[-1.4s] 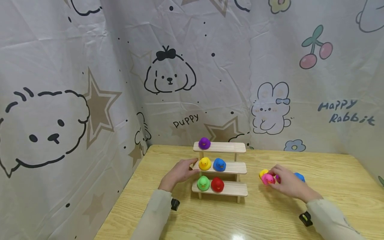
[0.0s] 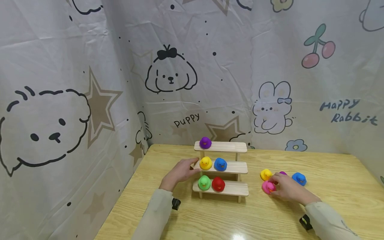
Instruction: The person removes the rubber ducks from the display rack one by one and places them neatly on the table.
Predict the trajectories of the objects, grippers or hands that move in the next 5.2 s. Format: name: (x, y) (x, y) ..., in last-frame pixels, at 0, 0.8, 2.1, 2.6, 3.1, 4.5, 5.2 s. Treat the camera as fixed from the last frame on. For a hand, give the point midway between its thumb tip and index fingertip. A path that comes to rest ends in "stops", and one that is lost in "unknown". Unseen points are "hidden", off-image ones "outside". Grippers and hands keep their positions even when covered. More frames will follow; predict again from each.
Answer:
blue rubber duck: (220, 165) (220, 165) (220, 165) (220, 165) (220, 165) (221, 164) (232, 166)
right hand: (266, 187) (265, 180) (241, 171) (230, 167) (223, 167) (219, 164) (230, 166)

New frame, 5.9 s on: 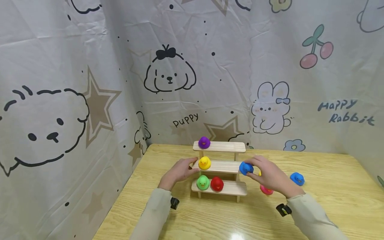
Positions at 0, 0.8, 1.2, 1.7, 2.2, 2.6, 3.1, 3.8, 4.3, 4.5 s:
blue rubber duck: (246, 168) (262, 174) (272, 178) (279, 182) (283, 186) (285, 189) stops
right hand: (243, 168) (259, 173) (268, 177) (275, 180) (279, 184) (281, 187) (281, 188) (280, 189) (275, 185) (271, 185)

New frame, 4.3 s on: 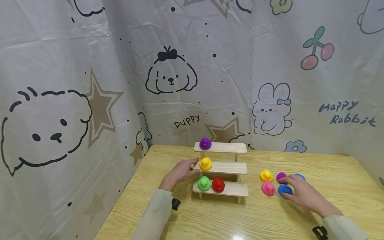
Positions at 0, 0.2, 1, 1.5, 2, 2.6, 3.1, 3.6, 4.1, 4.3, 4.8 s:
red rubber duck: (218, 185) (218, 185) (218, 185) (218, 185) (218, 185) (218, 185) (218, 185) (223, 185) (237, 183) (244, 182) (262, 179)
right hand: (277, 186) (272, 186) (250, 187) (238, 188) (224, 185) (217, 185) (215, 184) (220, 184) (234, 183) (241, 182) (258, 178)

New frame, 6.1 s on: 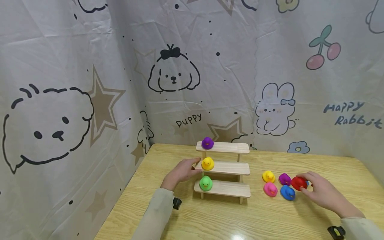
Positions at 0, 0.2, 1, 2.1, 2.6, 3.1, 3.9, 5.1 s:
red rubber duck: (299, 183) (301, 185) (308, 193) stops
right hand: (294, 182) (296, 184) (303, 193) (303, 195) (294, 188) (279, 183) (252, 165) (217, 147)

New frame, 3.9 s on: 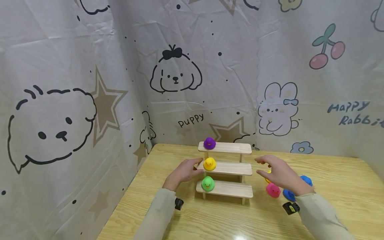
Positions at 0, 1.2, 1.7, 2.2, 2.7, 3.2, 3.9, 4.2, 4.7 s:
dark purple rubber duck: (209, 143) (209, 143) (209, 143) (209, 143) (210, 143) (210, 144) (220, 148) (228, 150) (243, 152)
right hand: (254, 165) (219, 147) (213, 145) (210, 142) (208, 142) (208, 142) (218, 147) (226, 150) (240, 152)

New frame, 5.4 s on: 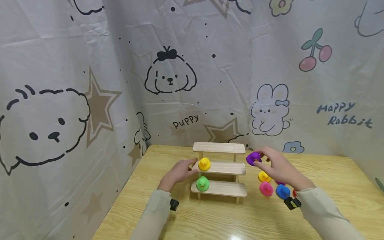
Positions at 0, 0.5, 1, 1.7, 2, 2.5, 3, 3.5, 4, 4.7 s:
dark purple rubber duck: (254, 159) (265, 167) (269, 179) (270, 191) (271, 195) (270, 200) (270, 202) stops
right hand: (251, 158) (261, 167) (266, 178) (267, 190) (267, 194) (266, 199) (267, 202) (267, 203) (267, 202) (264, 193)

